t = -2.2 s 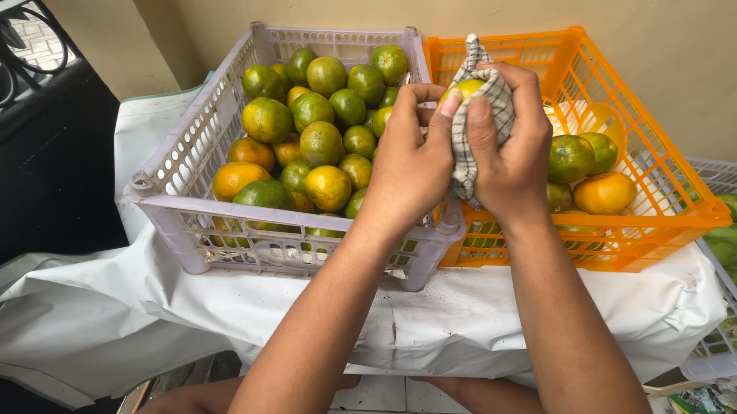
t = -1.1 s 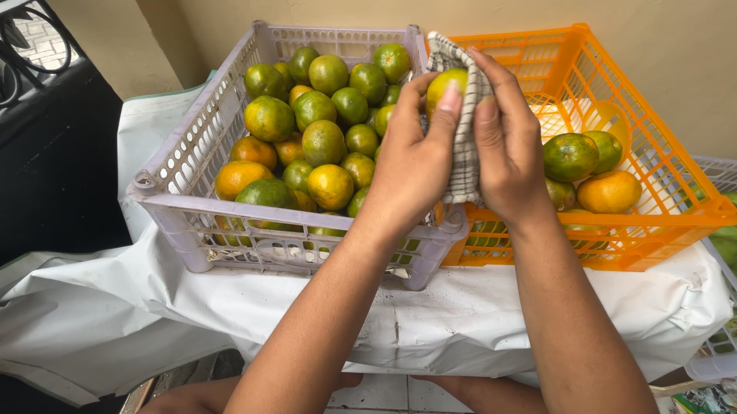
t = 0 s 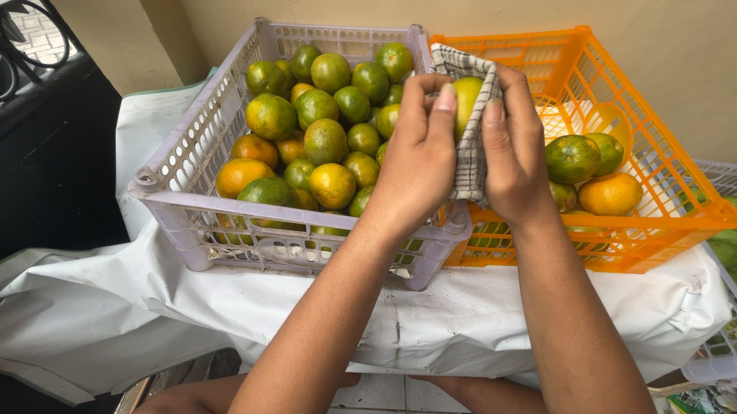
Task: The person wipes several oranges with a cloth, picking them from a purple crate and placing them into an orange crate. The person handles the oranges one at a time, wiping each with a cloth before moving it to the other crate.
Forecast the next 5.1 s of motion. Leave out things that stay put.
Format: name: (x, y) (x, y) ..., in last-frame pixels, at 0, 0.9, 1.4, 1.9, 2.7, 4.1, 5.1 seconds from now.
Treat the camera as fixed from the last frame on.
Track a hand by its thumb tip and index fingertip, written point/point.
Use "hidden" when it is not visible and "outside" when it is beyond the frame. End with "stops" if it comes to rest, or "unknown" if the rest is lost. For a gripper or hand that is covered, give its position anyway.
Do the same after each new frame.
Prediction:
checkered cloth: (472, 121) (482, 121) (494, 134) (488, 128) (498, 123) (476, 119) (479, 113)
yellow-green orange: (465, 106) (467, 99) (486, 94) (488, 90) (497, 95) (460, 101) (460, 92)
left hand: (449, 92)/(453, 89) (481, 90)/(465, 90) (490, 137)/(501, 81) (488, 96)/(468, 90) (475, 90)/(467, 70) (466, 100)/(456, 79) (461, 98)/(454, 78)
right hand: (493, 106)/(469, 76) (511, 95)/(492, 59) (537, 91)/(507, 59) (528, 92)/(517, 58) (541, 87)/(517, 63) (491, 100)/(476, 66) (485, 106)/(486, 58)

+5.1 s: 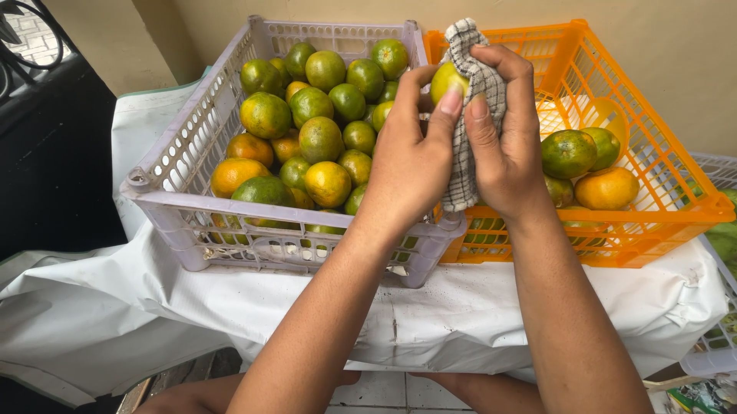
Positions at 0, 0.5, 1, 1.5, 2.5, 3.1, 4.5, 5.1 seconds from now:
checkered cloth: (472, 109) (476, 116) (474, 122) (477, 107) (482, 122) (459, 112) (461, 176) (461, 176)
yellow-green orange: (453, 87) (455, 87) (449, 84) (454, 94) (463, 103) (410, 62) (486, 89) (497, 95)
left hand: (454, 94)/(447, 74) (441, 90)/(447, 46) (449, 77)/(437, 62) (462, 108)/(454, 37) (458, 95)/(452, 88) (392, 67)/(379, 51) (455, 96)/(448, 92) (476, 121)/(465, 114)
right hand: (478, 101)/(478, 53) (499, 87)/(476, 46) (496, 81)/(482, 46) (485, 99)/(483, 48) (528, 80)/(508, 119) (470, 125)/(482, 85) (475, 86)/(501, 64) (478, 117)/(505, 80)

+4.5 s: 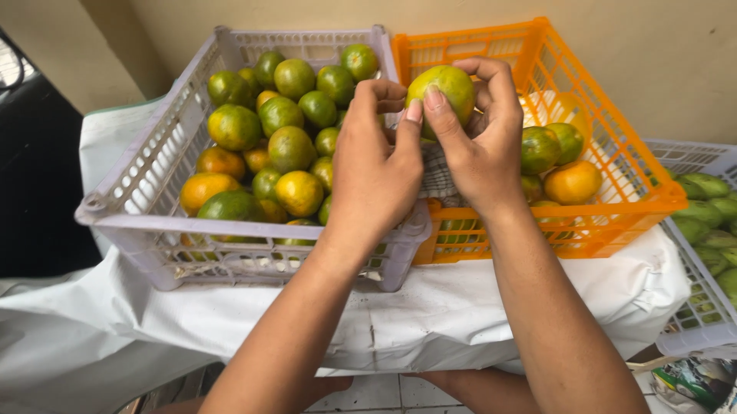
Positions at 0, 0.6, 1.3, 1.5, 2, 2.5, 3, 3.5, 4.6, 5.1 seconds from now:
checkered cloth: (435, 173) (435, 173) (435, 173) (435, 173) (435, 173) (435, 173) (435, 173) (435, 173) (374, 168) (388, 111)
yellow-green orange: (441, 99) (463, 99) (462, 122) stops
yellow orange: (299, 193) (299, 193) (299, 193) (299, 193) (299, 193) (299, 193) (296, 198) (300, 199) (304, 162) (318, 97)
left hand: (412, 106)/(406, 102) (443, 126)/(433, 119) (442, 128)/(436, 113) (443, 122)/(435, 109) (429, 116)/(423, 113) (323, 128)/(323, 131) (296, 175)/(300, 176) (305, 209)/(307, 182) (330, 135)/(308, 145) (369, 98)/(329, 91)
right hand: (431, 96)/(455, 73) (446, 122)/(470, 84) (484, 114)/(475, 109) (451, 120)/(447, 117) (439, 118)/(434, 116) (374, 120)/(369, 109) (328, 208)/(321, 171) (328, 204)/(317, 174) (376, 132)/(381, 133) (394, 75)/(400, 72)

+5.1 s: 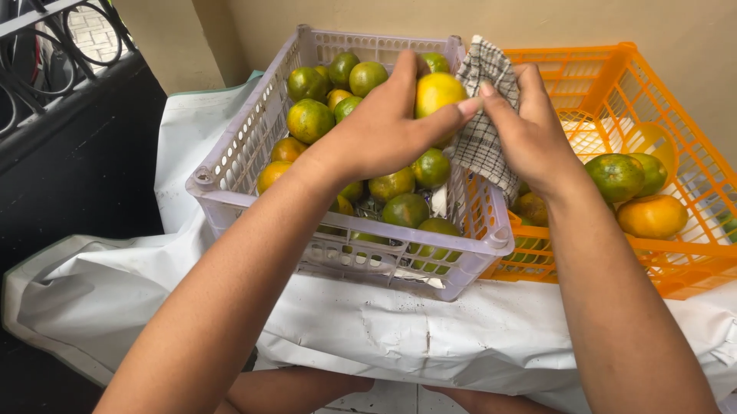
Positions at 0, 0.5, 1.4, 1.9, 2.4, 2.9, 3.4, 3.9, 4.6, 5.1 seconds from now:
checkered cloth: (486, 121) (507, 126) (495, 126) (494, 123) (500, 137) (500, 135) (500, 125) (493, 121) (504, 132) (482, 115)
yellow orange: (440, 101) (471, 82) (461, 76) (484, 84) (486, 91) (491, 102) (491, 96) (475, 96) (513, 89) (459, 103)
left hand: (474, 107)/(427, 96) (512, 86)/(460, 68) (486, 52)/(454, 68) (493, 89)/(481, 61) (521, 94)/(463, 76) (499, 96)/(476, 75) (503, 97)/(501, 60) (483, 75)/(459, 86) (484, 75)/(475, 87) (422, 79)/(449, 90)
right hand: (485, 85)/(489, 83) (536, 105)/(507, 57) (510, 104)/(512, 67) (488, 117)/(505, 56) (533, 102)/(501, 67) (540, 90)/(509, 76) (521, 103)/(514, 54) (479, 130)/(501, 66) (517, 110)/(533, 51) (476, 128)/(480, 89)

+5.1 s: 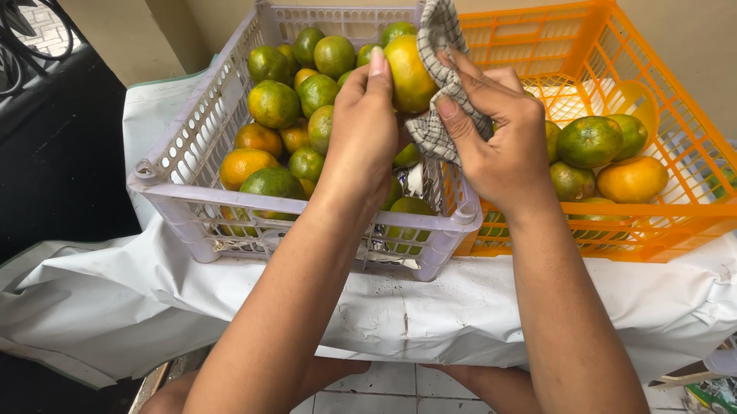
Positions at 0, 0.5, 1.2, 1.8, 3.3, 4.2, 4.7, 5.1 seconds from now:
checkered cloth: (443, 86) (446, 97) (486, 106) (465, 128) (455, 97) (471, 108) (471, 103) (456, 97)
yellow orange: (409, 74) (424, 78) (481, 96) (446, 109) (429, 71) (460, 86) (459, 79) (439, 70)
left hand: (376, 51)/(409, 61) (401, 58)/(420, 62) (465, 81)/(487, 64) (459, 117)/(434, 102) (409, 53)/(433, 66) (470, 85)/(456, 70) (461, 77)/(447, 57) (424, 57)/(436, 41)
right hand: (437, 101)/(438, 58) (449, 90)/(451, 32) (542, 64)/(484, 64) (493, 104)/(472, 95) (455, 96)/(457, 33) (507, 64)/(471, 74) (506, 66)/(467, 37) (463, 93)/(473, 18)

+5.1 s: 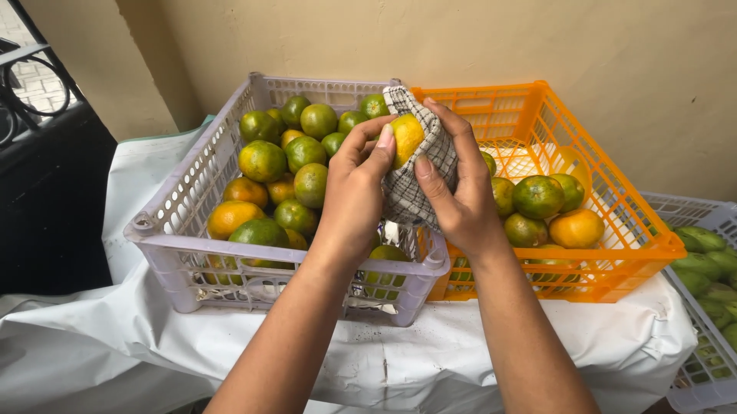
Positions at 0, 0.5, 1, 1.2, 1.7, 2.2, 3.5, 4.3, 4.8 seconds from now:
checkered cloth: (417, 161) (418, 158) (421, 159) (421, 156) (424, 155) (422, 152) (432, 170) (421, 175) (424, 174)
yellow orange: (403, 139) (397, 134) (401, 133) (393, 129) (402, 133) (398, 130) (421, 158) (398, 149) (407, 150)
left hand: (391, 129)/(401, 116) (404, 135)/(393, 110) (399, 134)/(394, 109) (384, 125)/(387, 100) (398, 134)/(398, 103) (393, 132)/(393, 94) (417, 157)/(423, 130) (401, 144)/(400, 127) (404, 148)/(402, 126)
right hand: (422, 158)/(427, 103) (417, 159)/(425, 101) (417, 160)/(427, 102) (408, 166)/(423, 102) (417, 158)/(429, 100) (406, 159)/(427, 100) (450, 153)/(427, 118) (417, 155)/(413, 114) (439, 148)/(418, 114)

